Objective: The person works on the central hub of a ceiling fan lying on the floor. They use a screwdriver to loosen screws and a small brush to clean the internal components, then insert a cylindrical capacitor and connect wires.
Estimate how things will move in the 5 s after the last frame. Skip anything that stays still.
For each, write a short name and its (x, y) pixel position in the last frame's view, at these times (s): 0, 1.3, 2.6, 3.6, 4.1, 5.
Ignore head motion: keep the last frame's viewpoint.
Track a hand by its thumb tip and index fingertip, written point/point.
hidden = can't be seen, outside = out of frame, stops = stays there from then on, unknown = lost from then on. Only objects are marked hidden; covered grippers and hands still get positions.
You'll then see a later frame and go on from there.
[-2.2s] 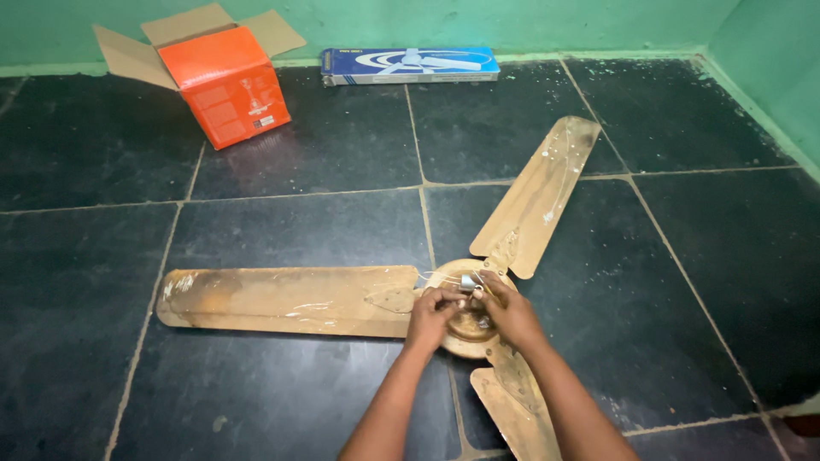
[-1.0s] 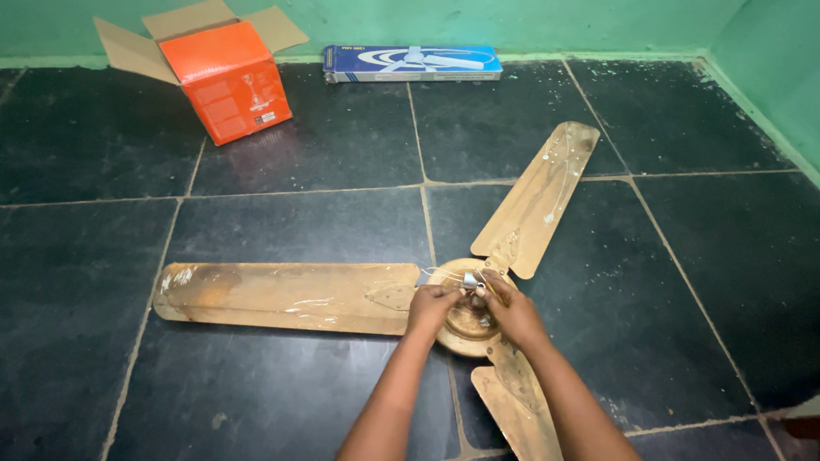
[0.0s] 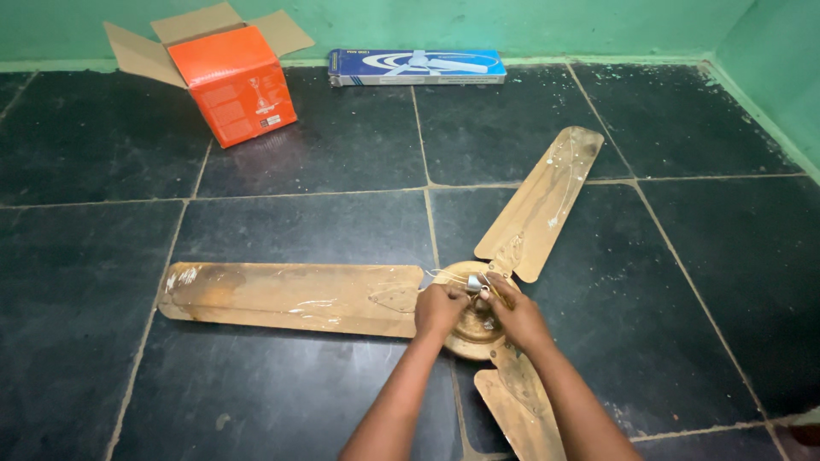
left hand: (466, 298)/(463, 297) (462, 297)/(471, 306) (457, 286)/(452, 282) (470, 297)/(469, 291) (462, 295)/(463, 288) (459, 296)/(462, 289)

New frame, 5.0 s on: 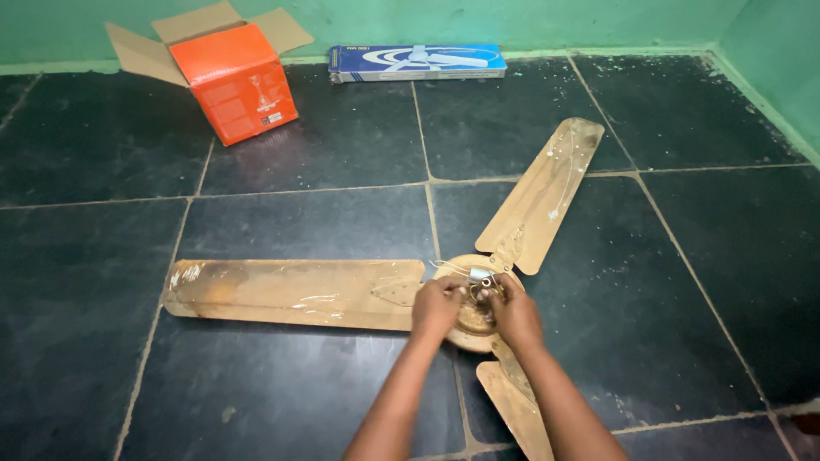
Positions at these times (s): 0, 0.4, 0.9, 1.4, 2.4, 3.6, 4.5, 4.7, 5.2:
left hand: (459, 290)/(462, 283) (469, 287)/(466, 286) (472, 286)/(468, 289) (463, 291)/(467, 296) (465, 296)/(465, 301) (469, 297)/(469, 305) (465, 306)/(456, 304) (444, 297)/(439, 298) (476, 301)/(465, 301)
right hand: (487, 290)/(490, 280) (487, 291)/(490, 279) (486, 292)/(490, 276) (496, 335)/(520, 310) (484, 299)/(499, 285) (486, 297)/(493, 286) stops

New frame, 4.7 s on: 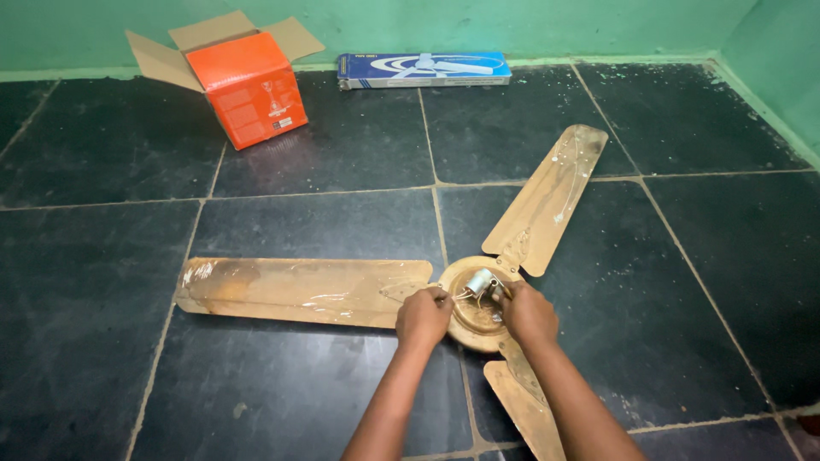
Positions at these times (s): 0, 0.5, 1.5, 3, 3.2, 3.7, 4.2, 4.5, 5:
thin screwdriver: (504, 288) (502, 291) (501, 289) (511, 297) (516, 299) (514, 296) (503, 310) (511, 307) (519, 306)
left hand: (452, 298)/(447, 299) (483, 302)/(472, 302) (477, 298)/(475, 308) (481, 309)/(475, 307) (484, 310)/(475, 305) (485, 312)/(475, 308) (475, 305)/(477, 307) (473, 297)/(478, 303) (473, 297)/(478, 301)
right hand: (498, 297)/(503, 285) (499, 297)/(501, 287) (499, 298)/(501, 286) (493, 306)/(491, 311) (495, 310)/(490, 313) (492, 303)/(491, 309) (488, 313)/(492, 314) (490, 312)/(490, 318) (496, 310)/(493, 315)

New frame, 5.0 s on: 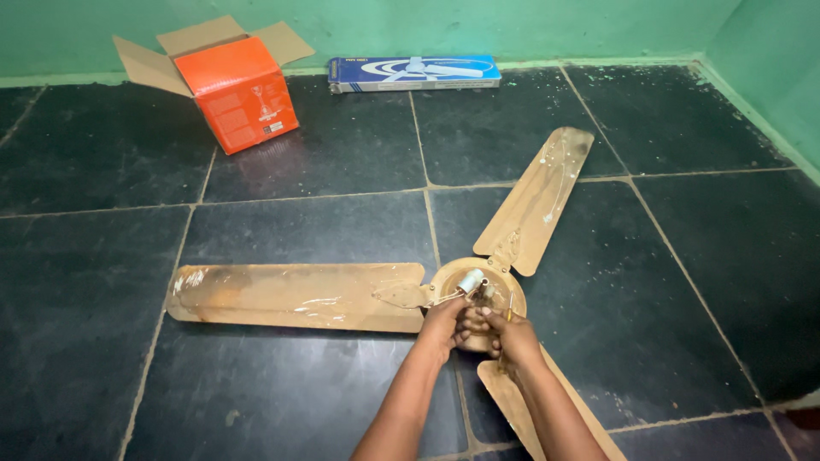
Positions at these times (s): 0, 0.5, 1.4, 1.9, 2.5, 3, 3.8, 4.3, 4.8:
thin screwdriver: (510, 307) (513, 302) (494, 286) stops
left hand: (465, 300)/(470, 304) (472, 304)/(476, 305) (473, 318)/(475, 320) (463, 313)/(466, 318) (472, 308)/(472, 314) (472, 303)/(468, 307) (451, 288)/(445, 287) (479, 313)/(480, 300) (482, 310)/(482, 301)
right hand: (487, 312)/(484, 317) (499, 303)/(503, 288) (492, 296)/(495, 282) (492, 297)/(496, 283) (495, 299)/(498, 285) (495, 299)/(492, 285) stops

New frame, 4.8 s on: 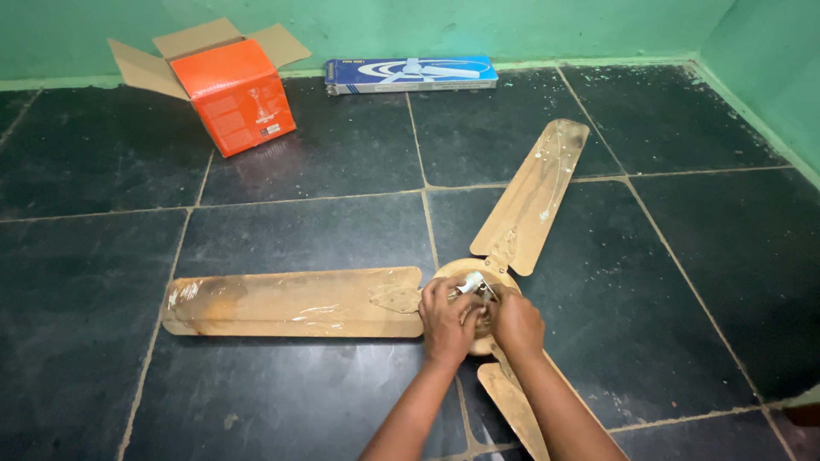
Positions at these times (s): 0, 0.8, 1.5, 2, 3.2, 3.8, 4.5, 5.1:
left hand: (480, 311)/(480, 303) (464, 317)/(448, 268) (469, 312)/(472, 289) (470, 314)/(462, 304) (458, 303)/(452, 305) (452, 312)/(449, 313) (449, 307)/(442, 304) (472, 307)/(458, 312)

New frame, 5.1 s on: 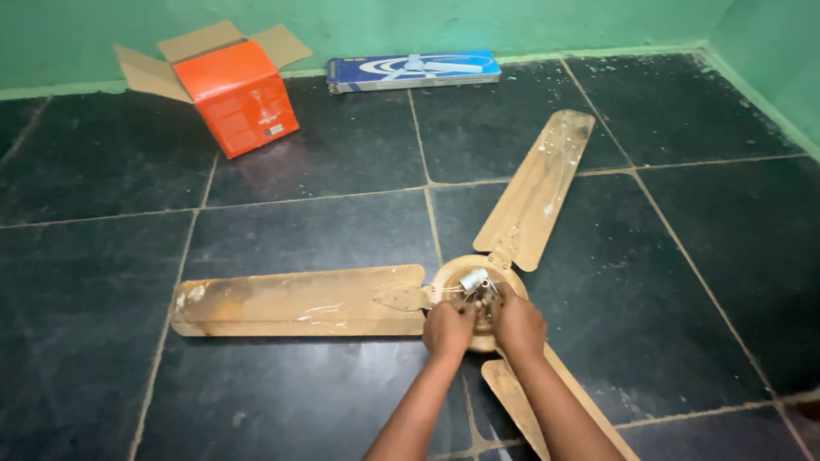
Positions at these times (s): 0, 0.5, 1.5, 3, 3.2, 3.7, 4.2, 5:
thin screwdriver: (495, 288) (494, 290) (494, 292) (503, 299) (539, 301) (509, 302) (513, 310) (508, 348)
left hand: (475, 306)/(461, 311) (474, 308)/(472, 311) (467, 306)/(467, 315) (466, 297)/(464, 301) (446, 289)/(441, 291) (477, 304)/(476, 312) (461, 298)/(464, 303) (451, 299)/(463, 309)
right hand: (492, 304)/(498, 286) (494, 303)/(496, 289) (492, 302)/(494, 284) (490, 300)/(488, 308) (520, 301)/(519, 303) (497, 302)/(491, 313) (497, 299)/(492, 304) (497, 299)/(483, 313)

